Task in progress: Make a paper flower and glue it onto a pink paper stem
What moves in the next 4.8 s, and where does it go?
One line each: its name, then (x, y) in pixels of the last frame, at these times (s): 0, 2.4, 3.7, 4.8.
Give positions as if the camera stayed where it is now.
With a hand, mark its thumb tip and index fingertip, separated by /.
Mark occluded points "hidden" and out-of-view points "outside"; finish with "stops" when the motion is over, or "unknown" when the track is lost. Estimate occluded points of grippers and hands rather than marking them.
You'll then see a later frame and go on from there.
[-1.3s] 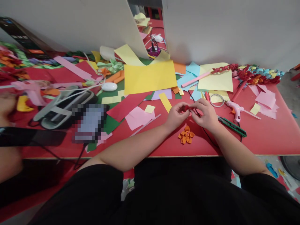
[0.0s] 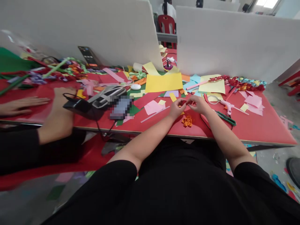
right hand: (189, 106)/(186, 105) (194, 96)/(192, 94) (190, 107)/(188, 106) (190, 108)/(190, 107)

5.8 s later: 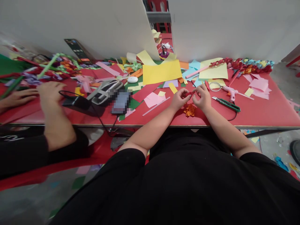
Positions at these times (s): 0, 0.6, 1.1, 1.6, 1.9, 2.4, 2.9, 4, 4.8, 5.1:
left hand: (193, 95)/(188, 95) (193, 96)/(189, 95) (192, 94)/(191, 96) (190, 91)/(190, 94) (191, 93)/(191, 94) (191, 93)/(191, 94) (191, 93)/(190, 94) (191, 93)/(191, 94) (189, 92)/(188, 89) (189, 92)/(189, 90)

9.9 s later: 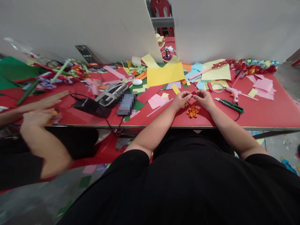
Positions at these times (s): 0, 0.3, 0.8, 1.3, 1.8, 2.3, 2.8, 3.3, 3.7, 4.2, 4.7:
small red paper piece: (193, 94) (193, 95) (193, 95) (194, 95) (194, 96) (193, 96) (192, 93) (191, 96) (192, 96) (191, 98) (188, 99)
left hand: (193, 95)/(192, 96) (193, 95)/(192, 97) (194, 94)/(191, 97) (193, 94)/(191, 98) (194, 96)/(192, 99) (194, 96)/(192, 98) (193, 89)/(192, 95) (192, 90)/(189, 98) (192, 94)/(189, 98) (191, 99)/(188, 101) (188, 100)/(186, 101)
right hand: (192, 96)/(194, 95) (191, 96)/(194, 95) (191, 96)/(195, 96) (190, 97)/(195, 96) (191, 97)/(193, 94) (192, 97)/(195, 94) (191, 94)/(194, 90) (190, 98)/(192, 96) (190, 98)/(194, 97) (189, 98)/(193, 98) (187, 101)/(190, 99)

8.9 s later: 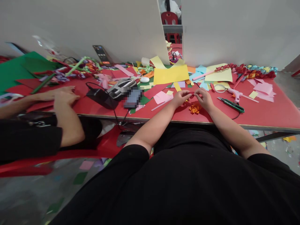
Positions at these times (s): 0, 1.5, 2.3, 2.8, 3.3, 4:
left hand: (194, 94)/(193, 95) (194, 96)/(193, 95) (194, 96)/(194, 95) (196, 101)/(191, 94) (193, 96)/(192, 94) (193, 95)/(192, 95)

